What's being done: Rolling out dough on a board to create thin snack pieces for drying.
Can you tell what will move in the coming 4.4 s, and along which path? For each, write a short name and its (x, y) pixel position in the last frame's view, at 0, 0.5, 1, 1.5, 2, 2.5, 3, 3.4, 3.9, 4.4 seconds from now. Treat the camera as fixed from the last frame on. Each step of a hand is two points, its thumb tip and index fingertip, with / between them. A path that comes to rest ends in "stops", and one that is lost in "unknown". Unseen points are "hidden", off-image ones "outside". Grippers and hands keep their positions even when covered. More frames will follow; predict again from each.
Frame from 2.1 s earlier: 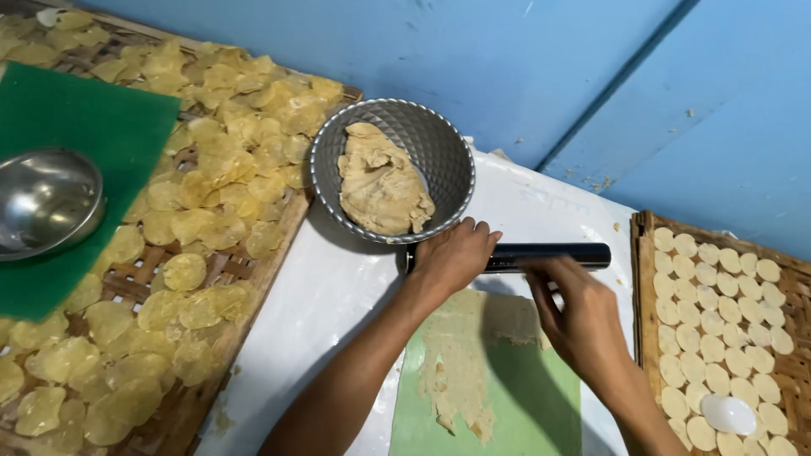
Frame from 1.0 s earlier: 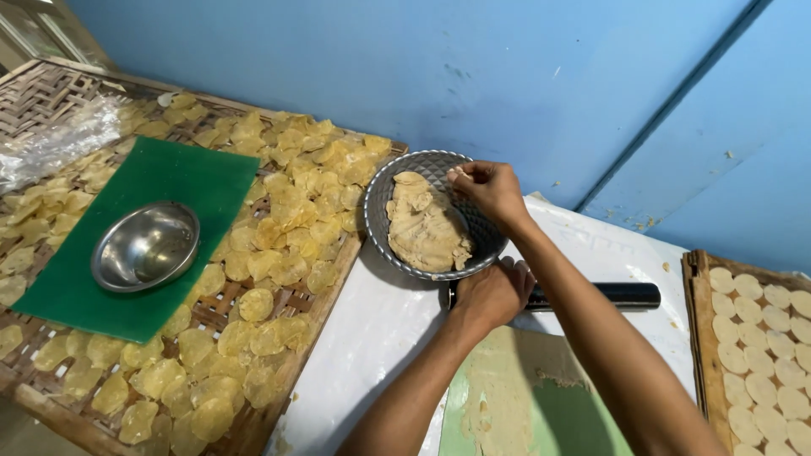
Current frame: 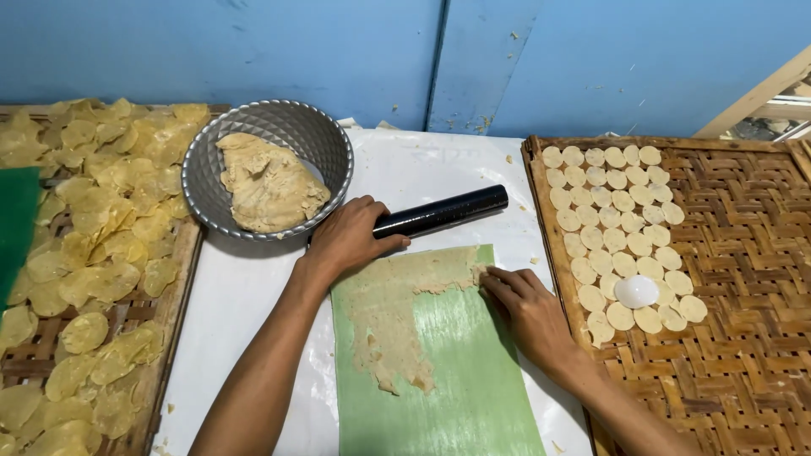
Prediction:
black rolling pin: (411, 222) (433, 255) (423, 277) (422, 262) (425, 236) (420, 268) (422, 244) (419, 227) stops
left hand: (405, 242)/(384, 223) (423, 275)/(402, 246) (417, 296)/(412, 261) (419, 259)/(408, 220) (410, 256)/(407, 220) (407, 285)/(408, 244) (407, 219)/(391, 199) (398, 226)/(387, 218) (397, 207)/(384, 222) (395, 205)/(385, 224)
right hand: (493, 292)/(484, 283) (518, 303)/(509, 284) (510, 269)/(504, 245) (489, 232)/(490, 213) (500, 186)/(510, 167) (493, 248)/(500, 209) (481, 182)/(493, 157) (497, 170)/(492, 162) (481, 243)/(466, 229) (489, 234)/(474, 230)

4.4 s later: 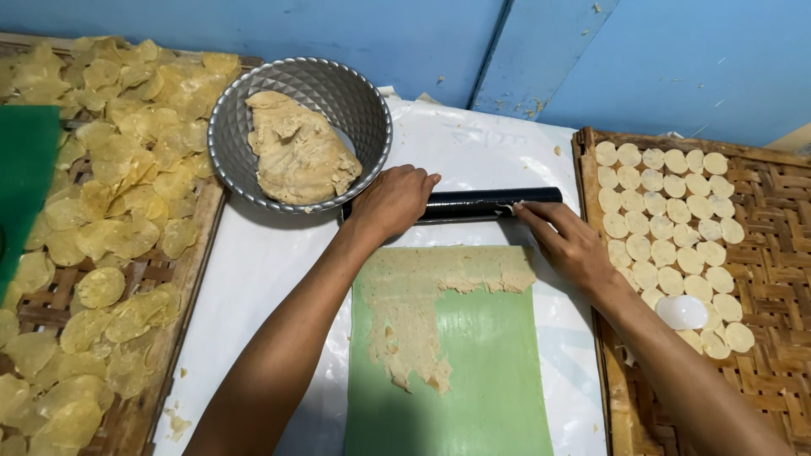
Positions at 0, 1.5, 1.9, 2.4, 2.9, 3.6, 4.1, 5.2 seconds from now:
black rolling pin: (452, 205) (456, 213) (455, 208) (452, 253) (455, 263) (459, 319) (470, 368) (461, 299)
left hand: (434, 177)/(420, 197) (456, 232)/(433, 201) (452, 226)/(425, 201) (461, 274)/(440, 233) (461, 259)/(440, 210) (468, 412)/(443, 331) (466, 379)/(467, 347) (479, 354)/(462, 289)
right hand: (531, 219)/(516, 212) (384, 321)/(360, 285) (417, 333)/(404, 302) (502, 192)/(515, 175) (507, 225)/(523, 187) (520, 375)/(533, 317) (574, 317)/(562, 291) (513, 340)/(531, 280)

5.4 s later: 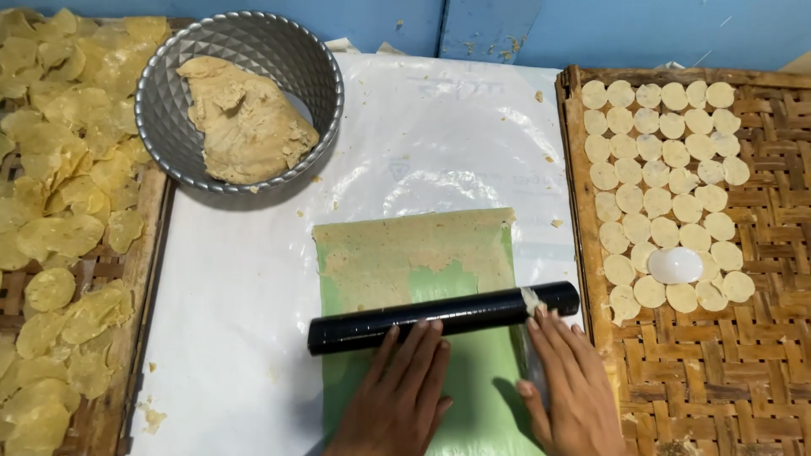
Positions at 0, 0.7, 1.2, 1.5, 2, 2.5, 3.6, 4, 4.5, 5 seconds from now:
black rolling pin: (444, 318) (450, 362) (453, 364) (452, 368) (451, 369) (455, 367) (436, 299) (423, 241) (435, 273) (447, 321)
left hand: (457, 396)/(446, 345) (418, 376)/(435, 352) (426, 372)/(440, 349) (426, 370)/(439, 353) (424, 367)/(438, 352) (443, 368)/(441, 352) (428, 321)/(425, 281) (424, 259)/(412, 215) (461, 347)/(438, 275) (410, 327)/(439, 303)
right hand: (518, 383)/(534, 322) (539, 353)/(544, 314) (520, 246)/(510, 237) (530, 226)/(533, 226) (531, 227)/(527, 220) (507, 243)/(508, 226) (540, 234)/(535, 213) (499, 202)/(497, 166) (524, 279)/(541, 220) (558, 283)/(551, 251)

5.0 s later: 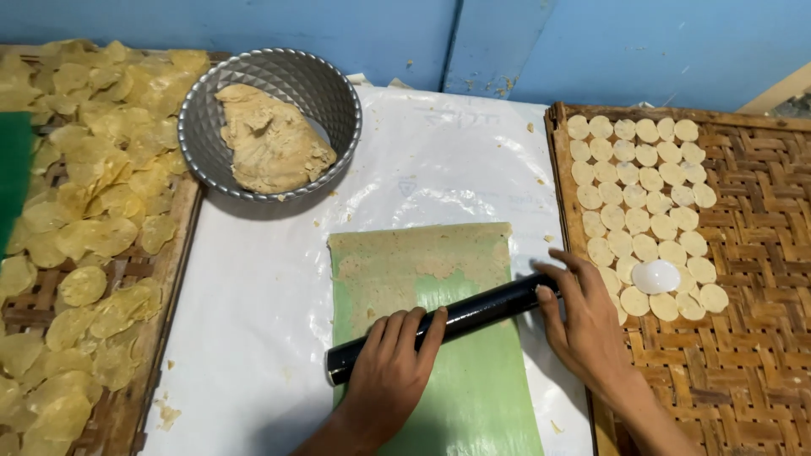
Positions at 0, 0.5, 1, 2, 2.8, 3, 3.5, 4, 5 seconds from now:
black rolling pin: (446, 324) (430, 256) (444, 292) (421, 258) (441, 301) (442, 324) (427, 376) (426, 382) (456, 360)
gray patterned bowl: (269, 124) (269, 124) (269, 124) (269, 124) (269, 124) (269, 124) (269, 124) (269, 124) (297, 136)
large lump of dough: (272, 141) (272, 141) (272, 141) (272, 141) (272, 141) (272, 141) (272, 141) (255, 147) (289, 149)
left hand: (413, 330)/(439, 307) (436, 279)/(427, 237) (474, 350)/(439, 277) (397, 274)/(412, 243) (443, 351)/(423, 290) (439, 375)/(428, 336) (406, 382)/(415, 370) (402, 380)/(414, 374) (424, 358)/(431, 354)
right hand: (545, 288)/(538, 262) (471, 200)/(481, 170) (506, 293)/(517, 239) (478, 214)/(487, 183) (507, 323)/(517, 270) (522, 331)/(514, 286) (334, 220)/(324, 193) (282, 164)/(314, 174) (284, 99)/(286, 99)

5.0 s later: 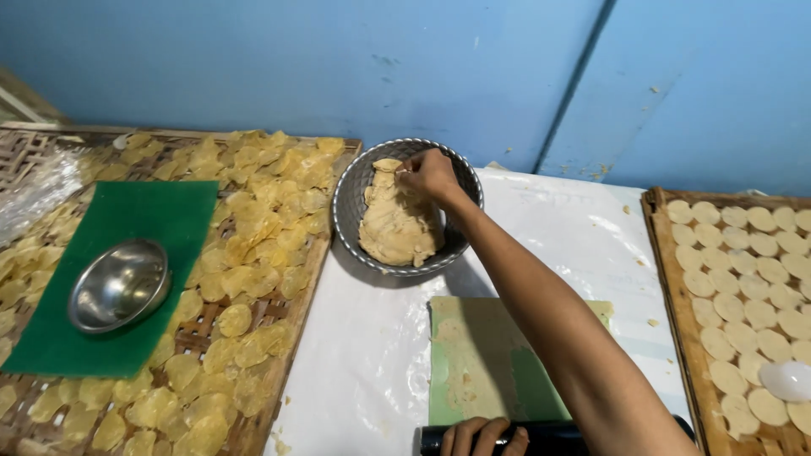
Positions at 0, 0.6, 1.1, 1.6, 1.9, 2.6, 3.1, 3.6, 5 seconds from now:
black rolling pin: (553, 438) (548, 430) (550, 421) (551, 409) (544, 341) (539, 300) (546, 303) (541, 328) (524, 262)
gray patterned bowl: (408, 206) (427, 202) stops
large lump of dough: (399, 217) (419, 212) stops
small pinch of dough: hidden (528, 221) (609, 330) stops
left hand: (517, 430)/(525, 427) (527, 446)/(525, 420) (533, 445)/(531, 402) (537, 410)/(554, 386) (506, 347)/(556, 321) (556, 289)/(524, 253) (550, 324)/(546, 286) (550, 344)/(550, 311) (525, 247)/(504, 257)
right hand: (399, 177)/(400, 177) (523, 222)/(529, 216) (615, 331)/(621, 315) (642, 350)/(623, 326) (632, 302)/(630, 284) (609, 240)/(625, 218) (644, 235)/(637, 226) (622, 307)/(618, 281) (607, 272)/(596, 252)

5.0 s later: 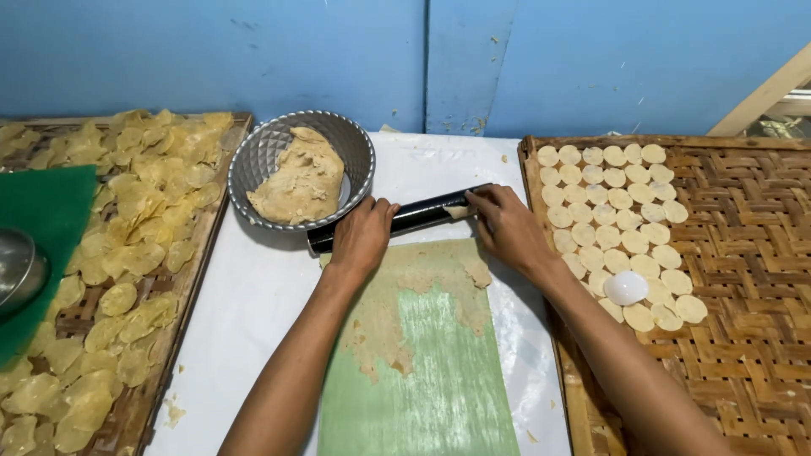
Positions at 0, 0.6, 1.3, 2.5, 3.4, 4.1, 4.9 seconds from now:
black rolling pin: (402, 219) (409, 220) (413, 217) (409, 264) (415, 302) (420, 316) (424, 371)
thin scrap of dough: (459, 212) (486, 190) hidden hidden hidden hidden hidden
left hand: (397, 204)/(385, 217) (401, 220)/(397, 203) (404, 234)/(399, 200) (415, 255)/(400, 217) (429, 370)/(417, 304) (421, 326)/(426, 297) (423, 369)/(439, 351)
right hand: (476, 220)/(465, 203) (495, 195)/(490, 188) (350, 320)/(341, 304) (451, 215)/(467, 184) (473, 326)/(488, 274) (489, 352)/(491, 307) (517, 390)/(529, 379)

